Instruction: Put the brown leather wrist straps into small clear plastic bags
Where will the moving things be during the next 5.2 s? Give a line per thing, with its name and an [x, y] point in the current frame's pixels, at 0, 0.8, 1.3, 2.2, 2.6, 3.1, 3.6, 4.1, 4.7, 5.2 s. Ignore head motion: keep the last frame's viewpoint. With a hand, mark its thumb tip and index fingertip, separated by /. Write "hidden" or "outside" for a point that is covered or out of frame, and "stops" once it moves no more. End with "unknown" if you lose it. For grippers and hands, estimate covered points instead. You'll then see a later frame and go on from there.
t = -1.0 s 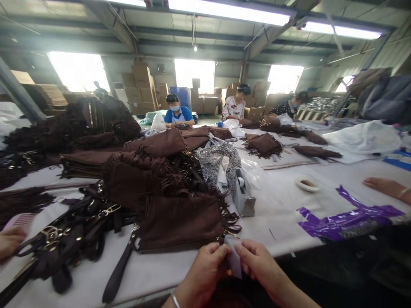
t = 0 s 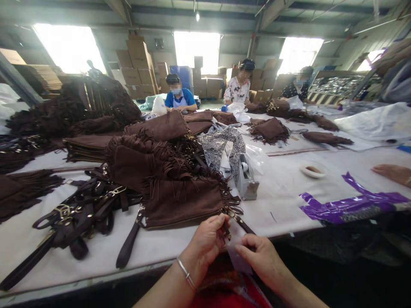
small clear plastic bag: [238, 249] [239, 253] [240, 253] [239, 253] [228, 246] [222, 240] [224, 233] [225, 230] [220, 235] [220, 239]
left hand: [225, 216]/[227, 219] [227, 217]/[227, 222] [228, 218]/[228, 223] [230, 219]/[230, 224] [221, 225]/[225, 231] [219, 231]/[217, 238] [225, 225]/[230, 237] [227, 225]/[224, 232] [224, 232]/[226, 240] [221, 236]/[225, 245]
right hand: [236, 247]/[239, 256] [237, 248]/[238, 257] [238, 248]/[240, 258] [236, 243]/[238, 253] [225, 227]/[227, 239] [226, 237]/[229, 247] [228, 227]/[230, 236] [235, 230]/[229, 228] [225, 230]/[223, 234] [225, 236]/[225, 239]

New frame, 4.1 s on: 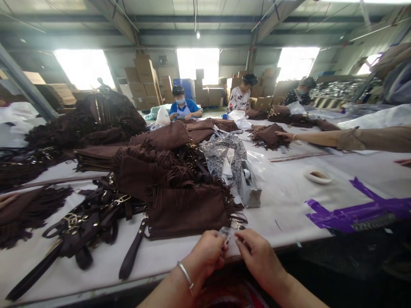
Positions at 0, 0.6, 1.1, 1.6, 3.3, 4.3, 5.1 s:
small clear plastic bag: [227, 240] [223, 245] [222, 249] [226, 252] [222, 245] [222, 248] [224, 252]
left hand: [230, 234]/[227, 241] [226, 242]/[229, 250] [223, 246]/[228, 255] [225, 245]/[227, 258] [221, 247]/[222, 261] [217, 258]/[221, 246] [224, 249]/[225, 262]
right hand: [238, 240]/[232, 237] [228, 239]/[226, 244] [228, 245]/[228, 249] [228, 251]/[226, 252] [258, 202]/[260, 207] [222, 248]/[230, 259] [227, 254]/[226, 262]

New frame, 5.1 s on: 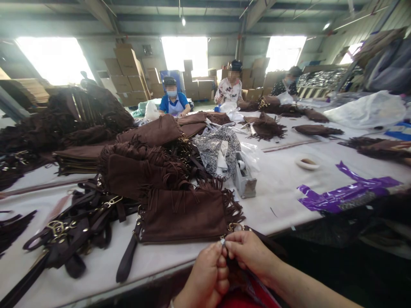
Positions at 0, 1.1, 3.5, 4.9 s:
left hand: [223, 241]/[226, 254] [224, 243]/[229, 262] unknown
right hand: [227, 246]/[226, 253] [224, 238]/[225, 252] unknown

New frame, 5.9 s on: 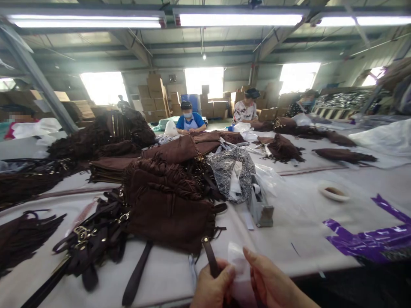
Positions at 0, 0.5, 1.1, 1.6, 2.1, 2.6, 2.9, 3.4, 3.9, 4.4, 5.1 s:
small clear plastic bag: [248, 277] [256, 290] [245, 294] [244, 294] [248, 297] [237, 277] [240, 290] [239, 293] [240, 301] outside outside
brown leather wrist strap: [212, 259] [220, 261] [217, 252] [217, 252] [215, 260] [219, 269] [220, 274] [214, 258] [216, 265] [218, 269] [230, 284]
left hand: [232, 265]/[230, 274] [222, 261]/[225, 260] [224, 250]/[225, 251] [224, 254]/[225, 252] [224, 266]/[227, 267] [238, 286]/[244, 283] [231, 280]/[233, 282] [221, 259]/[223, 258] [221, 269]/[223, 269] [225, 273]/[226, 275] [212, 253]/[216, 263]

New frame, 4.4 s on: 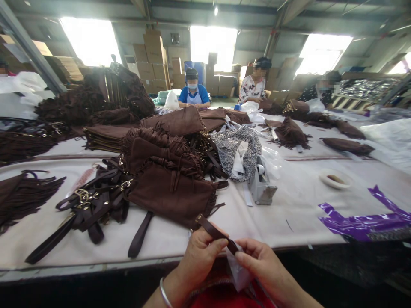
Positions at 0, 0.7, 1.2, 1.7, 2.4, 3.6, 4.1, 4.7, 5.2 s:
brown fringed pouch: [172, 194] [172, 194] [177, 204] [177, 204] [178, 207] [180, 206] stops
small clear plastic bag: [239, 269] [247, 279] [249, 273] [252, 271] [244, 273] [241, 258] [238, 259] [231, 249] [238, 253]
brown leather wrist strap: [220, 236] [230, 249] [243, 262] [247, 265] [244, 272] [246, 266] [243, 267] [236, 258] [244, 261]
left hand: [227, 240]/[228, 241] [215, 223]/[217, 231] [223, 225]/[226, 234] [225, 231]/[221, 238] [221, 230]/[223, 245] [227, 235]/[225, 248] [221, 238]/[223, 242] [213, 224]/[215, 231] [212, 217]/[213, 223]
right hand: [238, 257]/[231, 252] [240, 257]/[242, 263] [232, 234]/[236, 251] [232, 229]/[238, 246] [230, 240]/[233, 252] [233, 234]/[235, 252] [231, 235]/[234, 250] [232, 260]/[236, 275] unknown

